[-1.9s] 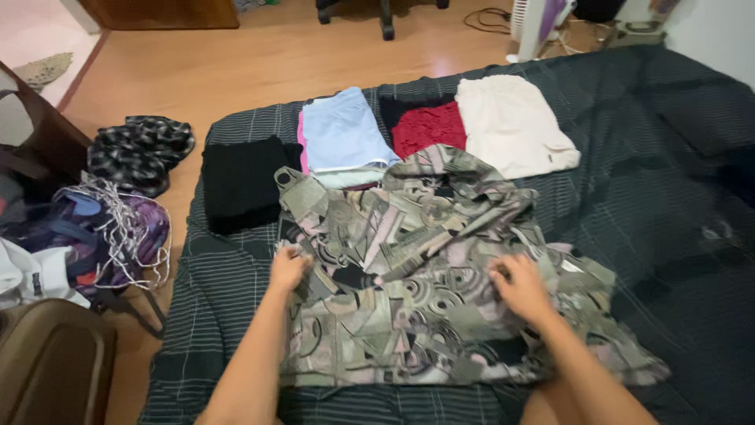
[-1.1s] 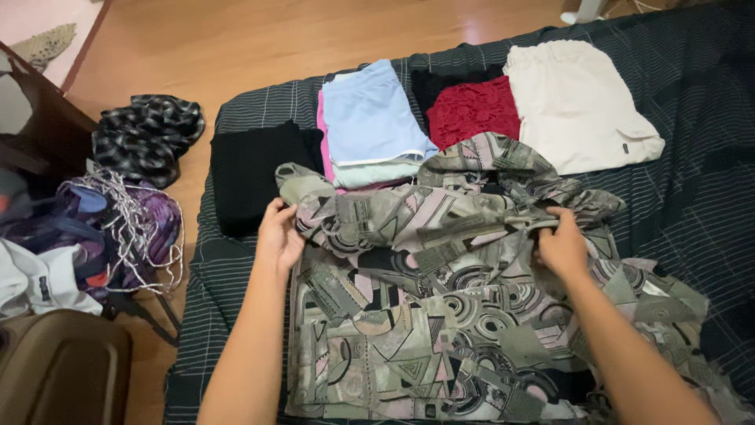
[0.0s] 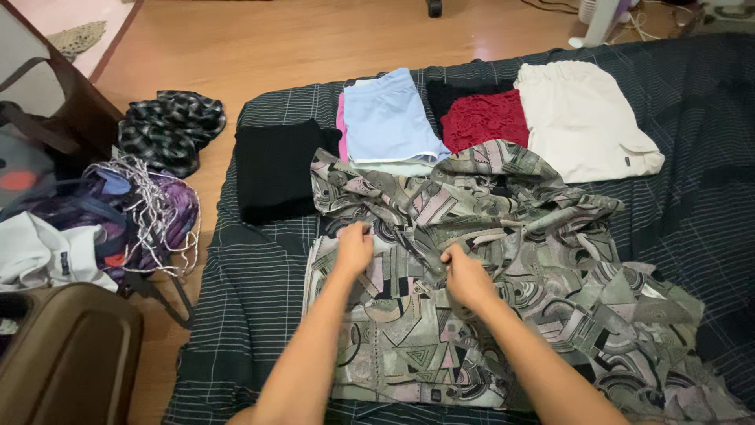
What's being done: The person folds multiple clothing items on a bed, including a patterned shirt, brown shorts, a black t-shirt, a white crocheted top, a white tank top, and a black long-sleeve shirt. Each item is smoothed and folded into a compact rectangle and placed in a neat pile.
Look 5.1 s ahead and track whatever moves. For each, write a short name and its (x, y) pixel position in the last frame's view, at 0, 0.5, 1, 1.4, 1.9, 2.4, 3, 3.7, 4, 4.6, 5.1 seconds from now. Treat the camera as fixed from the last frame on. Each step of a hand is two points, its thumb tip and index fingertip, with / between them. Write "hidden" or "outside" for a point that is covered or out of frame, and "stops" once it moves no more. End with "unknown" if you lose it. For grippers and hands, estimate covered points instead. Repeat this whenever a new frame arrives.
gray-green patterned shirt: (490, 283) (487, 282) (481, 274) (484, 273) (494, 281) (487, 270) (468, 289) stops
left hand: (369, 235)/(368, 222) (393, 213)/(379, 213) (422, 252)/(416, 263) (396, 250)/(390, 250) (326, 224)/(315, 220) (258, 260)/(236, 260) (317, 206)/(297, 200) (314, 198)/(286, 191) (304, 220)/(291, 221) (308, 247)/(299, 219) (320, 260)/(305, 238)
right hand: (451, 267)/(448, 258) (444, 274)/(439, 267) (438, 278)/(434, 269) (437, 296)/(415, 278) (438, 297)/(411, 288) (450, 295)/(434, 299) (557, 211)/(591, 215) (572, 237)/(591, 229) (595, 247)/(604, 234) (487, 266)/(502, 250) (547, 257)/(552, 243)

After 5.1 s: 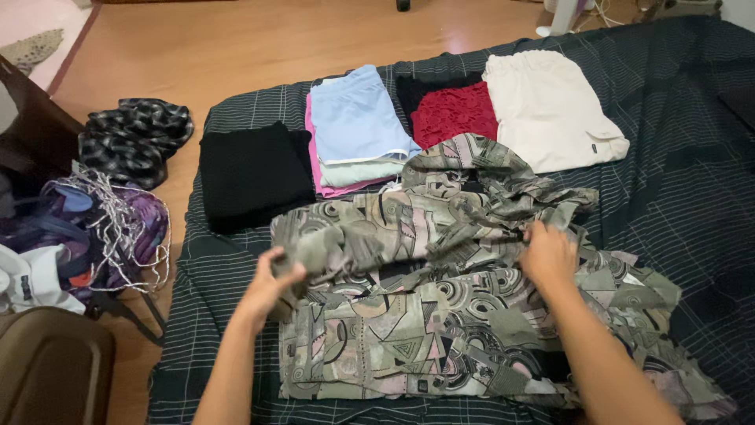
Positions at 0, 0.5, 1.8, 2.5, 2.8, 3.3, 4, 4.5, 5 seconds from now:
gray-green patterned shirt: (454, 289) (447, 288) (476, 294) (465, 310) (466, 303) (477, 308) (478, 315) (484, 313) (487, 315)
left hand: (296, 269)/(279, 247) (289, 247)/(273, 229) (267, 277)/(272, 273) (300, 280)/(290, 283) (284, 271)/(262, 266) (339, 389)/(362, 356) (393, 351)/(386, 304) (461, 249)/(474, 215) (411, 231)/(416, 220)
right hand: (526, 249)/(530, 235) (532, 232)/(527, 230) (665, 242)/(670, 255) (608, 250)/(620, 246) (633, 261)/(650, 242) (536, 412)/(500, 357) (571, 275)/(561, 259) (557, 267)/(559, 262) (604, 300)/(615, 294)

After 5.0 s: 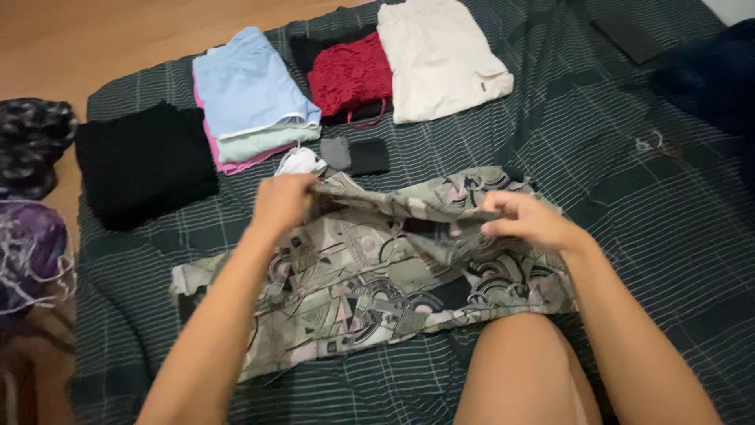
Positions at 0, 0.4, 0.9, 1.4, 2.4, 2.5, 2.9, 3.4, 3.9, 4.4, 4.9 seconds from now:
gray-green patterned shirt: (389, 266) (369, 277) (377, 285) (375, 285) (387, 279) (385, 274) (367, 284) (380, 284) (362, 280) (372, 276) (367, 275)
left hand: (309, 199)/(314, 188) (235, 215)/(230, 214) (234, 329)/(219, 288) (201, 307)/(180, 307) (253, 381)/(262, 322) (239, 347)/(251, 322) (160, 327)/(164, 311) (220, 308)/(177, 283) (149, 285)/(152, 289) (201, 273)/(172, 272) (184, 252)/(179, 271)
right hand: (484, 231)/(493, 223) (491, 231)/(473, 205) (509, 278)/(487, 234) (508, 265)/(489, 264) (508, 233)/(523, 221) (504, 234)/(526, 225) (535, 198)/(535, 189) (489, 216)/(475, 186) (454, 182)/(457, 183) (479, 153)/(486, 149) (498, 166)/(506, 164)

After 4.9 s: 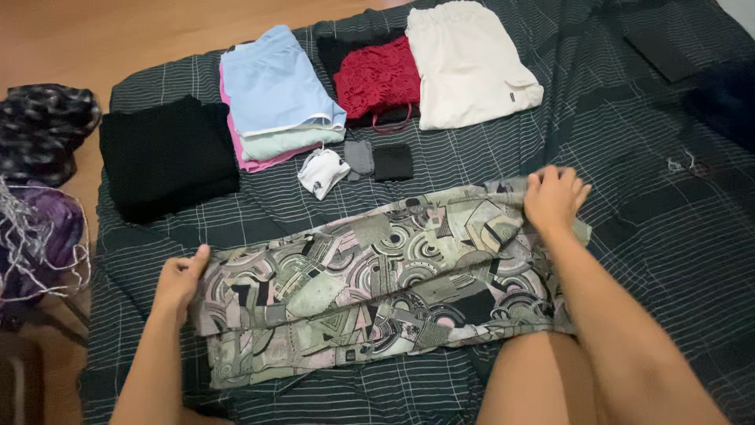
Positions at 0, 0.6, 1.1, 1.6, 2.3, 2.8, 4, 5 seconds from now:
gray-green patterned shirt: (389, 281) (401, 290) (401, 289) (402, 303) (466, 288) (503, 258) (512, 263) (623, 193)
left hand: (207, 247)/(201, 265) (226, 313)/(222, 319) (239, 309)/(229, 304) (246, 305)/(230, 278) (372, 304)/(356, 255) (501, 286)/(488, 229) (478, 276)/(454, 234) (544, 199)/(543, 190)
right hand: (531, 177)/(539, 175) (442, 258)/(450, 222) (367, 278)/(370, 243) (327, 296)/(325, 268) (469, 239)/(427, 231) (564, 237)/(546, 229) (499, 226)/(518, 198) (628, 195)/(605, 179)

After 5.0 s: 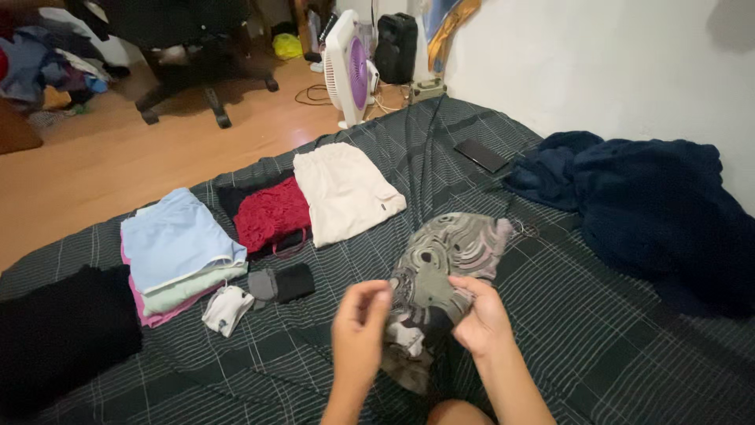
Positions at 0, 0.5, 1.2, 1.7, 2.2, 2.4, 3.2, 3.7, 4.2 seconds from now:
gray-green patterned shirt: (442, 277) (451, 250) (544, 175) (497, 261) (501, 262) (496, 261) (506, 253) (494, 248) (494, 248)
left hand: (387, 297)/(388, 289) (347, 268)/(404, 294) (487, 137)/(490, 120) (457, 260)/(447, 254) (414, 289)/(416, 288) (413, 270)/(411, 270) (486, 279)/(474, 248) (412, 317)/(394, 278) outside
right hand: (453, 276)/(438, 267) (468, 253)/(450, 241) (558, 200)/(553, 168) (497, 312)/(488, 314) (532, 337)/(529, 334) (565, 301)/(576, 305) (545, 257)/(566, 242) (471, 289)/(492, 258) outside/(135, 351)

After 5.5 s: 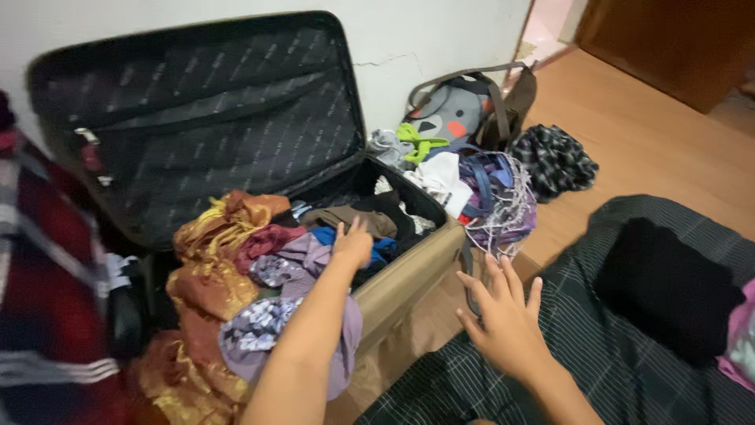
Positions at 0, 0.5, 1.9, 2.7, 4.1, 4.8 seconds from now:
brown shorts: (349, 220) (355, 211) outside outside outside outside
left hand: (364, 249)/(367, 239) (419, 186)/(422, 180) outside outside outside outside
right hand: (459, 312)/(459, 271) (470, 317)/(476, 277) outside unknown

